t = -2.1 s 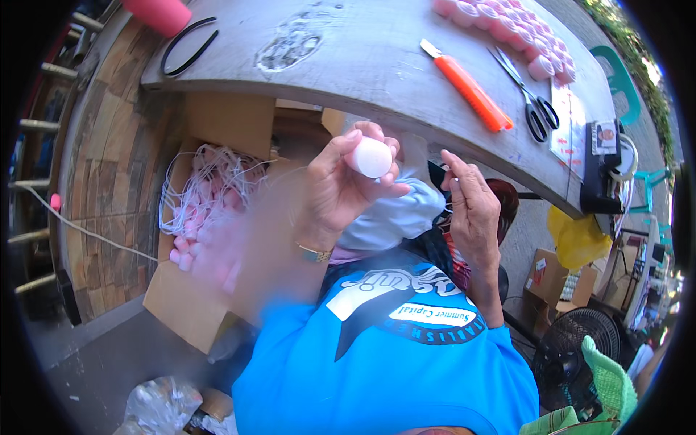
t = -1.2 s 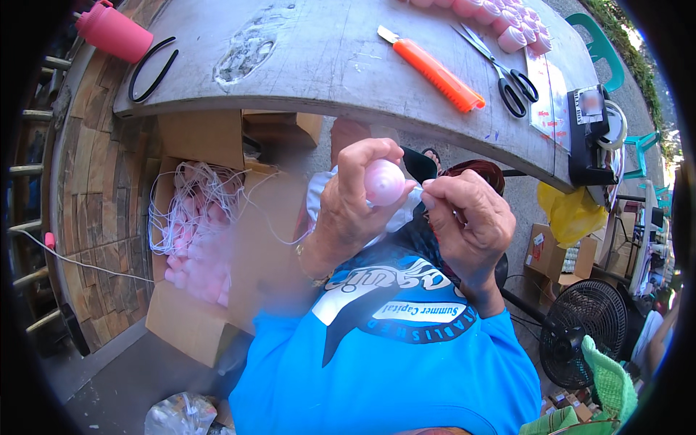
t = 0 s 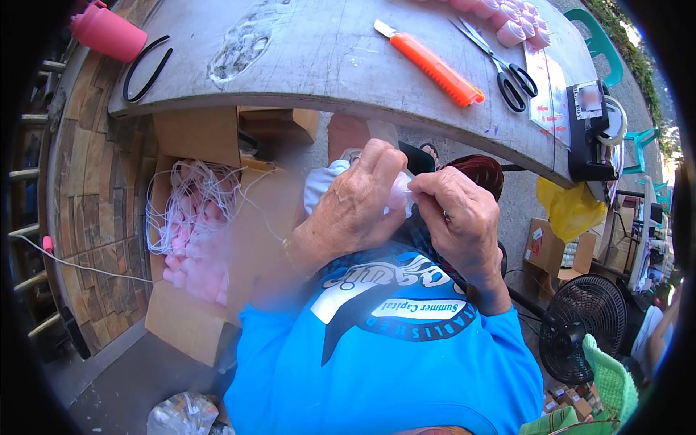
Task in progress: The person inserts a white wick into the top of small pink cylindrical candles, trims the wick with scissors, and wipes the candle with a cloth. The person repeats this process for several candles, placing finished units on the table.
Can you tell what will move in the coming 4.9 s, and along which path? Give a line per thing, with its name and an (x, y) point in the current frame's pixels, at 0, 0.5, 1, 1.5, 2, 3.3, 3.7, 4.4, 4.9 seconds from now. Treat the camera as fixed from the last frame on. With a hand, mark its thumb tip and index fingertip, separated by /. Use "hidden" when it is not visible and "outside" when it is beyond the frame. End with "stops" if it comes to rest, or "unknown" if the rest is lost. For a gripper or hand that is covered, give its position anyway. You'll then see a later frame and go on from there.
small pink candle: (399, 191) (383, 183) (396, 185) (400, 178) (409, 176) (387, 199) hidden hidden hidden
white wick string: (411, 192) (425, 185) (430, 187) (435, 190) (444, 190) (426, 176) (422, 211) (415, 183) (413, 173)
left hand: (400, 200)/(404, 164) (411, 222)/(396, 158) (417, 225)/(412, 167) (413, 214)/(414, 149) (421, 206)/(402, 118) (405, 194)/(410, 185) (416, 190)/(421, 176) (409, 188)/(406, 186) (406, 176)/(408, 175)
right hand: (418, 194)/(415, 187) (436, 193)/(439, 185) (428, 191)/(431, 186) (443, 195)/(447, 189) (447, 194)/(449, 190) (441, 161)/(447, 162) (420, 178)/(430, 178) (422, 181)/(425, 186) (417, 174)/(424, 170)

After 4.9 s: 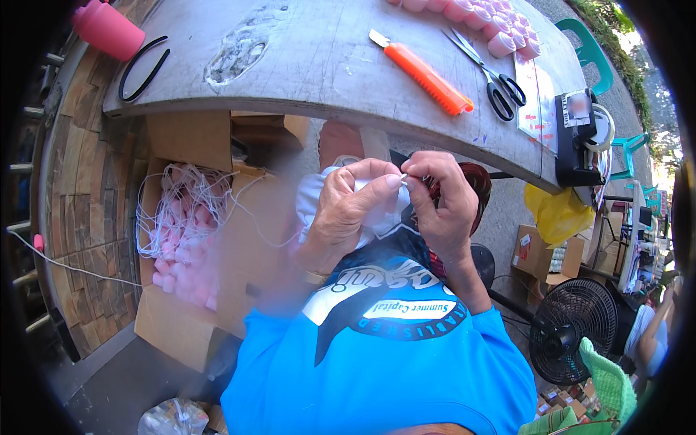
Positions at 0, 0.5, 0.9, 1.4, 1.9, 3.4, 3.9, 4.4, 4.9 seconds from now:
small pink candle: hidden (373, 195) (378, 186) (384, 173) (372, 201) (391, 275) (386, 279) (387, 288) (322, 198)
white wick string: (403, 179) (414, 189) (405, 183) (418, 176) (432, 168) (456, 182) (446, 191) (438, 218) (438, 158)
left hand: (397, 182)/(399, 181) (400, 196)/(397, 191) (384, 183)/(380, 187) (396, 191)/(388, 138) (359, 178)/(400, 172) (364, 294)/(430, 258) (352, 288)/(426, 269) (359, 306)/(426, 282) (326, 215)/(352, 172)
right hand: (407, 180)/(414, 177) (418, 190)/(428, 192) (428, 189)/(440, 195) (390, 198)/(379, 194) (478, 163)/(458, 154) (465, 205)/(437, 200) (456, 210)/(438, 211) (445, 231)/(427, 243) (484, 133)/(464, 126)

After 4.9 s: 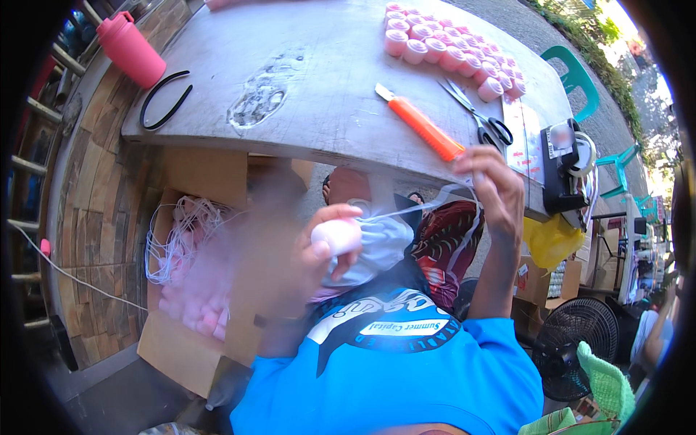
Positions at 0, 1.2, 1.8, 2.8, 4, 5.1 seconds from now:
small pink candle: (336, 237) (400, 214) (398, 209) (385, 198) (325, 208) (328, 215)
white wick string: (435, 200) (441, 224) (436, 228) hidden (372, 191) (380, 175)
black-handled scissors: (481, 117) (472, 153) (495, 193) (422, 183) (379, 266) (439, 214)
left hand: (341, 252)/(361, 215) (412, 210)/(402, 194) (408, 214)/(397, 197) (395, 203)/(384, 187) (319, 195)/(338, 182) (321, 209)/(348, 185)
right hand: (474, 176)/(457, 171) (473, 147)/(480, 133) (512, 190)/(536, 171) (427, 188)/(447, 174) (399, 295)/(370, 267) (436, 233)/(433, 194)

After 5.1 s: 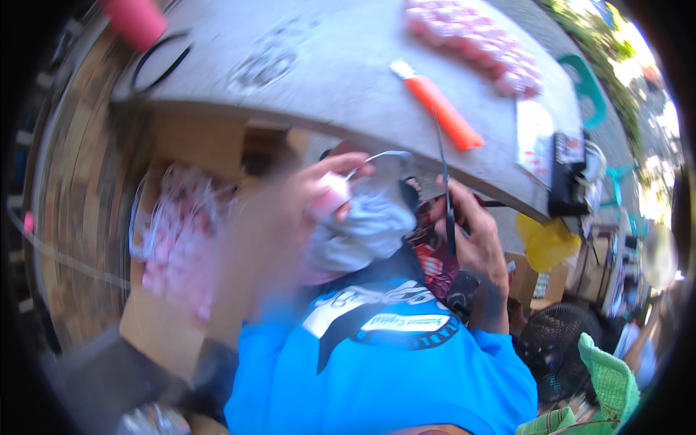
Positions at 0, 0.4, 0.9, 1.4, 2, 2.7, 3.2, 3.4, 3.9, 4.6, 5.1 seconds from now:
small pink candle: (329, 194) (354, 211) (380, 212) (488, 74) (502, 32) hidden hidden hidden hidden hidden hidden
white wick string: (389, 154) (417, 159) (420, 171) (423, 183) (416, 203) (279, 252) (346, 256) (436, 175) (410, 106) (382, 48) (382, 48)
black-handled scissors: (448, 201) (478, 105) stops
left hand: (324, 187)/(353, 163) (366, 211)/(380, 163) (378, 208)/(401, 191) (391, 200)/(395, 194) (373, 207)/(383, 203) (244, 203)/(233, 196) (208, 294)/(199, 279) (204, 285)/(195, 270) (196, 285)/(187, 269) (217, 280)/(211, 269) (207, 271)/(193, 261)
right hand: (441, 221)/(441, 180) (486, 126)/(486, 112) (390, 222)/(375, 189) (485, 73)/(494, 57) (497, 25)/(499, 23) (378, 184)/(375, 175) (359, 248)/(343, 245) (458, 22)/(439, 19) unknown

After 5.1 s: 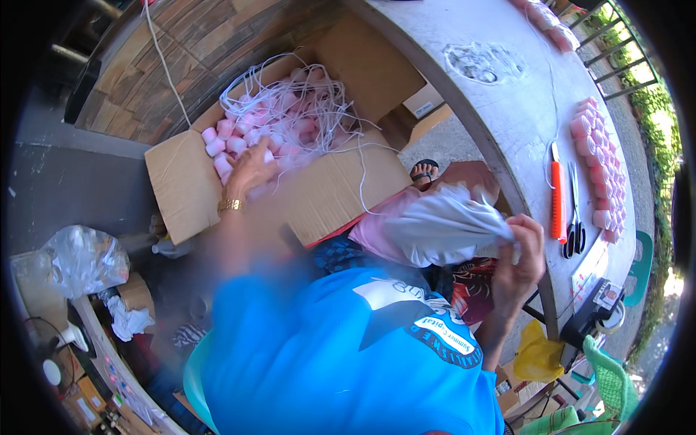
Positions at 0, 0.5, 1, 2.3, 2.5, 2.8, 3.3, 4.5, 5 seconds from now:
small pink candle: (268, 156) (447, 192) (462, 173) (499, 256) (505, 263) (515, 261) hidden (502, 244) (492, 267)
pale blue cloth: (448, 226) (463, 265) (525, 250) (491, 292) (487, 285) (485, 270) (488, 271) (487, 278) (489, 327)
left hand: (277, 166)/(271, 148) (456, 217)/(469, 171) (489, 189)/(491, 193) (498, 279)/(545, 219) (496, 247)/(509, 210) (458, 240)/(478, 230) (518, 220)/(514, 222) (493, 268)/(511, 228) (494, 276)/(493, 253)
right hand: (510, 235)/(513, 230) (525, 258)/(507, 227) (560, 319)/(569, 288) (511, 263)/(512, 242) (523, 253)/(518, 234) (526, 258)/(519, 239) (519, 232)/(514, 218) (501, 261)/(499, 247) (507, 335)/(505, 329)

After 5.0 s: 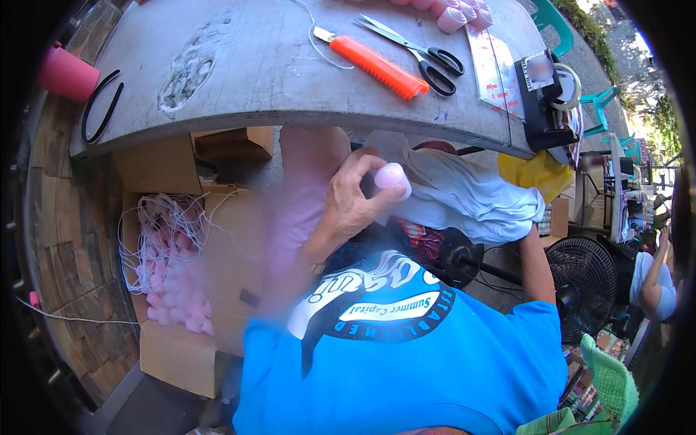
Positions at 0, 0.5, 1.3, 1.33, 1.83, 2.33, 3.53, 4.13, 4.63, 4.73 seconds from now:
white wick string: (312, 26) (312, 26) (312, 26) (312, 26) (274, 98) (266, 95) (286, 89) (288, 91) (291, 92) (298, 93)
small pink candle: (393, 182) (323, 158) (280, 167) (282, 168) (299, 178) (291, 184) (287, 180) (293, 185) stops
left hand: (400, 189)/(382, 169) (328, 163)/(325, 137) (241, 163)/(290, 151) (241, 165)/(291, 153) (332, 205)/(289, 153) (321, 204)/(282, 160) (312, 193)/(279, 156) (313, 202)/(287, 159) (325, 210)/(297, 157) (322, 209)/(295, 157)
right hand: (489, 191)/(482, 188) (486, 136)/(488, 131) (358, 69)/(358, 58) (359, 69)/(359, 59) (357, 170)/(328, 168) (316, 166)/(321, 152) (315, 178)/(308, 168) (324, 180)/(309, 169) (321, 178)/(314, 169) (330, 175)/(321, 162)

